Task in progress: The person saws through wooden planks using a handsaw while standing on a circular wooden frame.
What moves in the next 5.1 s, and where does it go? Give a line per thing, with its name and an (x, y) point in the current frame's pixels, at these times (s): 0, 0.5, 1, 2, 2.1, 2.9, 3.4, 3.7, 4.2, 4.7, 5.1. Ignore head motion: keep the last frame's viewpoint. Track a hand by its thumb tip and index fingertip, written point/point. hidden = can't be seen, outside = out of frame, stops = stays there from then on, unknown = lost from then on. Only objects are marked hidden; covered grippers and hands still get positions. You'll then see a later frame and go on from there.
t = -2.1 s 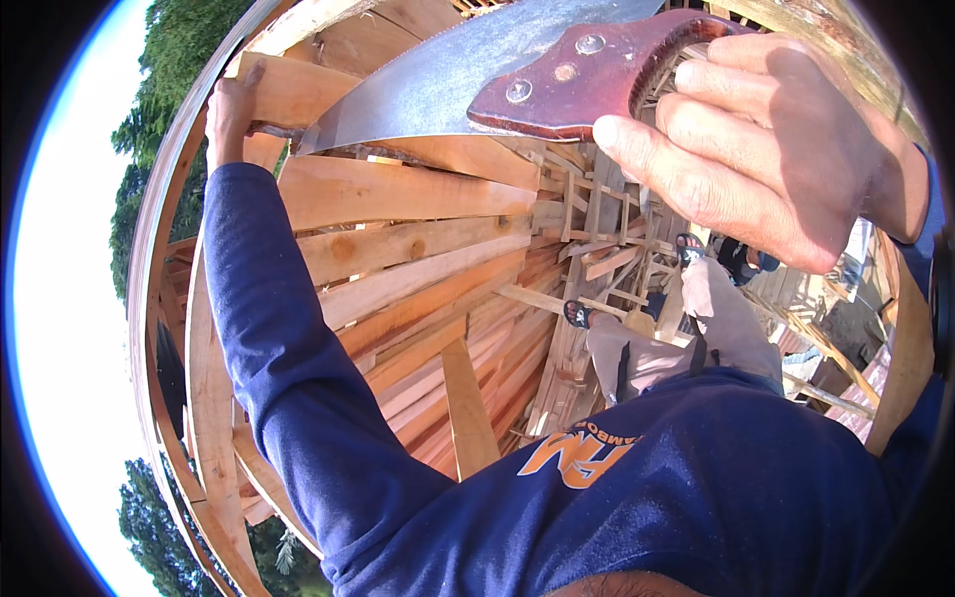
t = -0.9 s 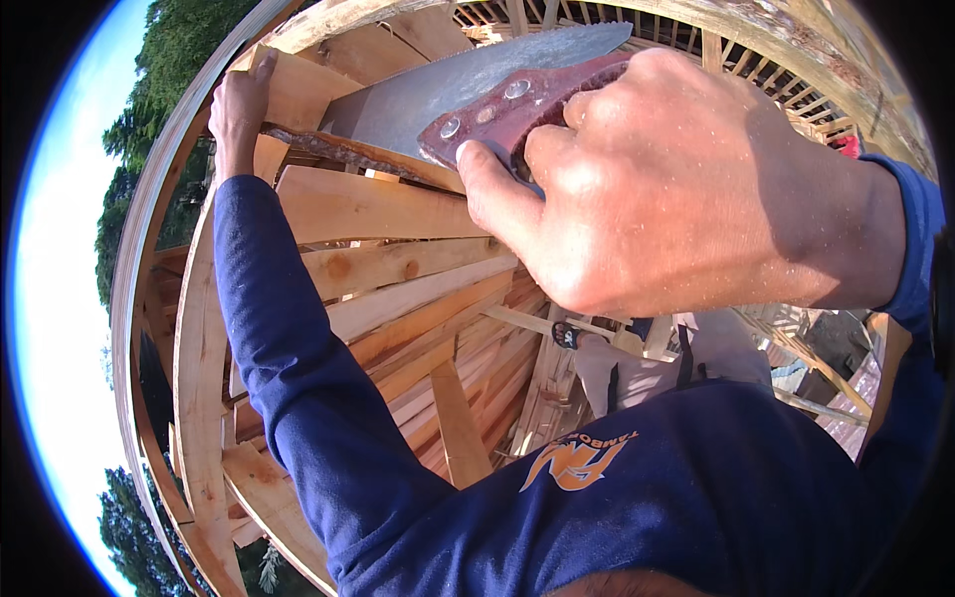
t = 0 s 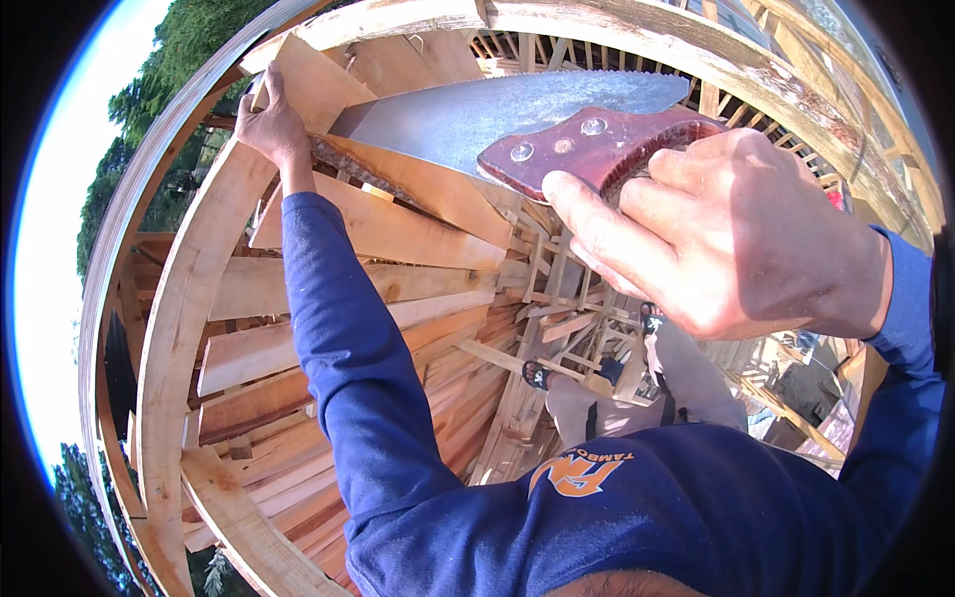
handsaw with dark red handle: (507, 119) (448, 114) (402, 118) (410, 138) (413, 131) (363, 165) (321, 160) (398, 179) (412, 191) (393, 193) (359, 176)
left hand: (271, 68)/(272, 80) (275, 66)/(275, 84) (266, 67)/(272, 86) (374, 140)/(378, 157) (374, 138)/(378, 156) (377, 130)/(385, 149) (379, 119)/(376, 123) (364, 139)/(363, 144) (361, 139)/(359, 142) (352, 135)/(348, 137) (367, 128)/(360, 128)
right hand: (630, 239)/(581, 188) (525, 197)/(478, 159) (486, 191)/(457, 162) (548, 183)/(471, 148) (557, 167)/(482, 134) (464, 174)/(417, 149) (381, 158)/(355, 137) (512, 225)/(437, 200) (470, 222)/(414, 194) (471, 237)/(413, 210) (452, 188)/(401, 160)

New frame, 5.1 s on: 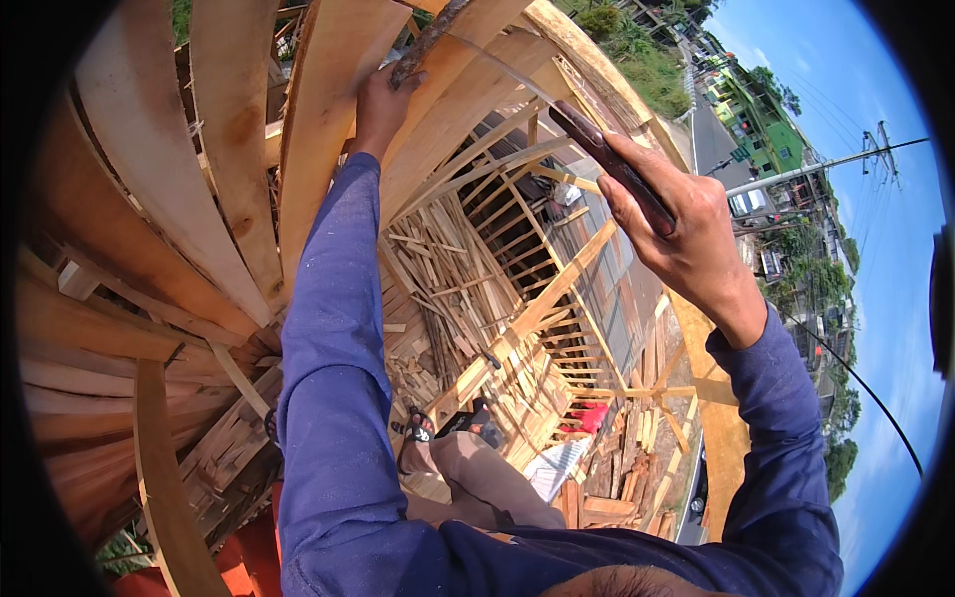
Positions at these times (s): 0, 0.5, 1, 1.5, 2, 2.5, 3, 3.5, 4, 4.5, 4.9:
handsaw with dark red handle: (549, 100) (592, 142) (494, 48) (533, 71) (554, 102) (570, 99) (605, 88) (631, 126) (561, 77) (566, 103) (534, 68)
left hand: (429, 74)/(412, 67) (437, 48)/(407, 55) (448, 47)/(419, 53) (430, 49)/(408, 57) (458, 48)/(445, 27) outside outside outside outside outside outside
right hand: (611, 189)/(607, 138) (656, 248)/(660, 194) (533, 100)/(536, 73) (584, 137)/(579, 94) (604, 181)/(606, 140) (610, 191)/(609, 139) (678, 182)/(671, 133) (707, 237)/(706, 183) (627, 181)/(622, 137) (618, 198)/(619, 143) (613, 149)/(614, 115)

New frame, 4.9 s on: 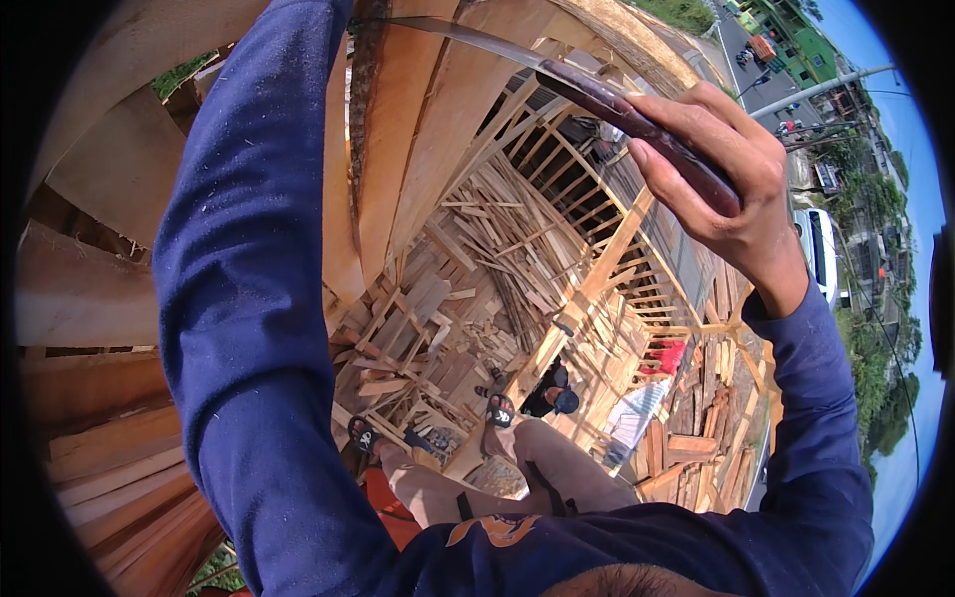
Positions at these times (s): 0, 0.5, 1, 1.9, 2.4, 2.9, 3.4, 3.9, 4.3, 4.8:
handsaw with dark red handle: (534, 61) (543, 47) (524, 51) (552, 68) (625, 114) (661, 149) (558, 74) (602, 60) (551, 59) (557, 46)
right hand: (672, 170)/(668, 118) (646, 148)/(649, 110) (647, 143)/(640, 104) (686, 158)/(673, 105) (735, 231)/(732, 179) (756, 240)/(755, 187) (687, 161)/(676, 110) (713, 160)/(707, 119) (670, 163)/(663, 123) (647, 131)/(641, 95)

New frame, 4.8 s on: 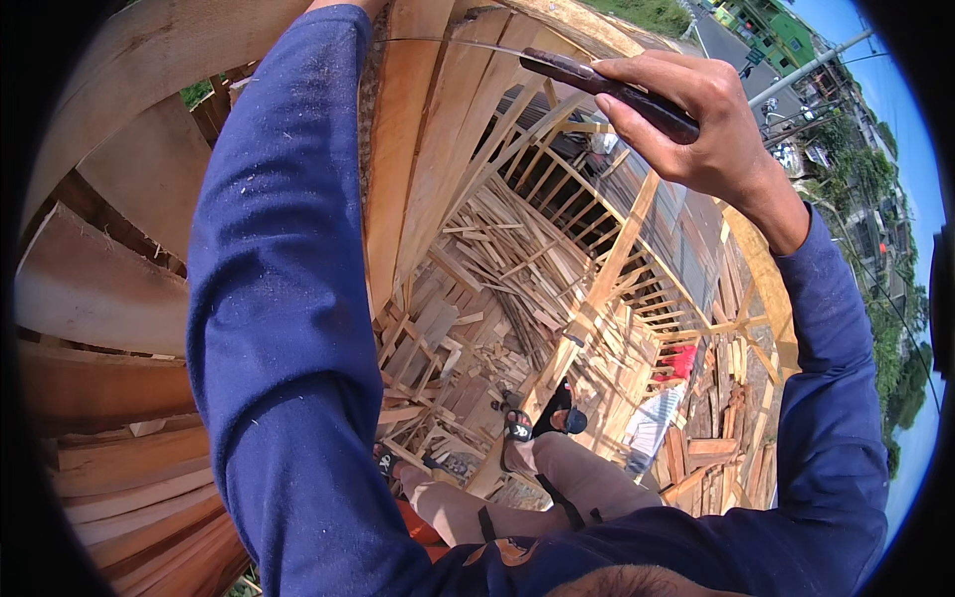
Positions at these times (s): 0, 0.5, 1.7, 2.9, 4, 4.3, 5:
handsaw with dark red handle: (519, 54) (590, 109) (614, 84) (503, 53) (690, 147) (690, 146) (703, 189)
right hand: (606, 114)/(596, 84) (727, 226)/(714, 165) (755, 173)/(738, 127) (610, 104)/(588, 73) (781, 255)/(769, 194) (788, 261)/(782, 200) (785, 310)/(790, 255)

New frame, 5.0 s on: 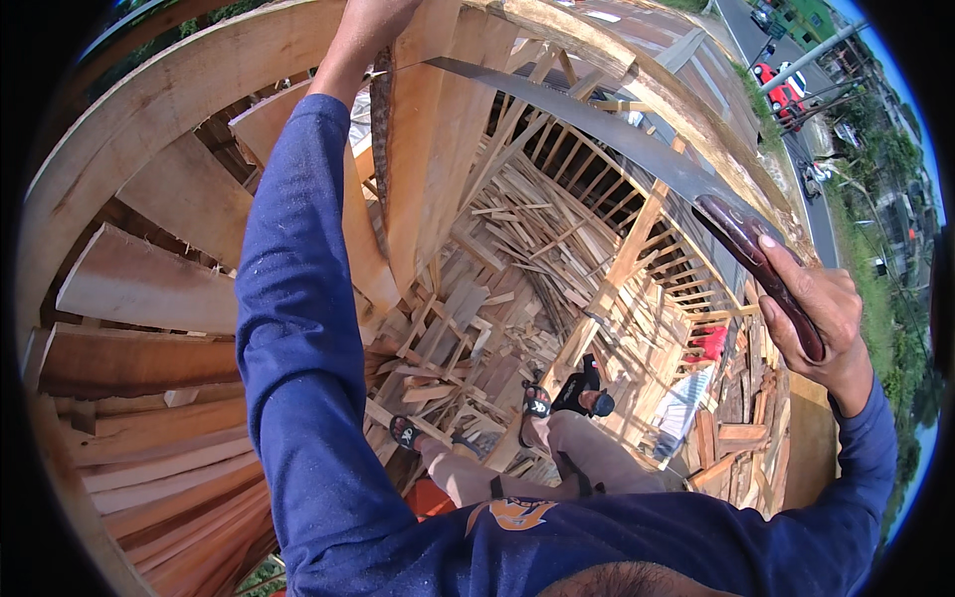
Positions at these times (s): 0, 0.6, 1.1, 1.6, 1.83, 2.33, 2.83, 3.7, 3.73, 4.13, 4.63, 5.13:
handsaw with dark red handle: (671, 169) (645, 174) (675, 150) (540, 91) (588, 104) (537, 82) (696, 181) (714, 185) (715, 181) (728, 179) (536, 78) (733, 202)
right hand: (768, 298)/(766, 237) (739, 289)/(730, 226) (757, 237)/(741, 180) (626, 159)/(612, 125) (682, 176)/(660, 134) (615, 147)/(600, 110) (790, 284)/(782, 235) (809, 308)/(811, 257) (811, 309)/(813, 256) (812, 298)/(817, 246) (614, 140)/(598, 102) (817, 320)/(822, 272)

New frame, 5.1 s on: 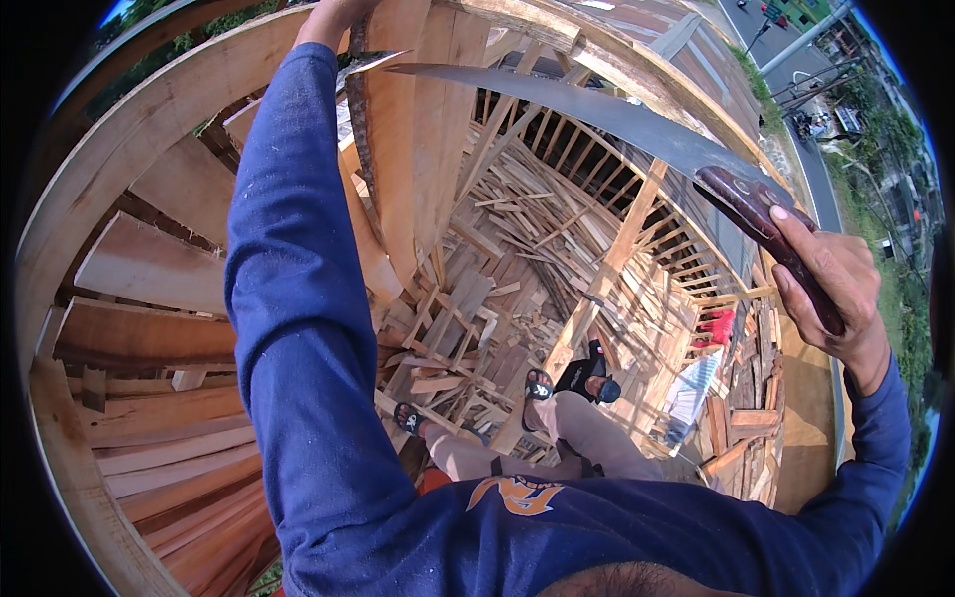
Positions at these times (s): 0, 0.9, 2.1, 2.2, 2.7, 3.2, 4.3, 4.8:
handsaw with dark red handle: (675, 146) (444, 55) (464, 59) (417, 53) (444, 56) (456, 34) (653, 202) (627, 218)
short bark-edged plank piece: (397, 24) (402, 25) (363, 26) (361, 23) (346, 25) (248, 43) (363, 156) (371, 170)
left hand: outside outside outside outside outside outside (360, 127)/(358, 114) (376, 142)/(370, 126)
right hand: (787, 262)/(779, 205) (511, 92)/(496, 63) (530, 95)/(515, 70) (471, 80)/(463, 59) (504, 85)/(490, 60) (580, 71)/(558, 24) (729, 280)/(743, 252) (693, 274)/(701, 253)

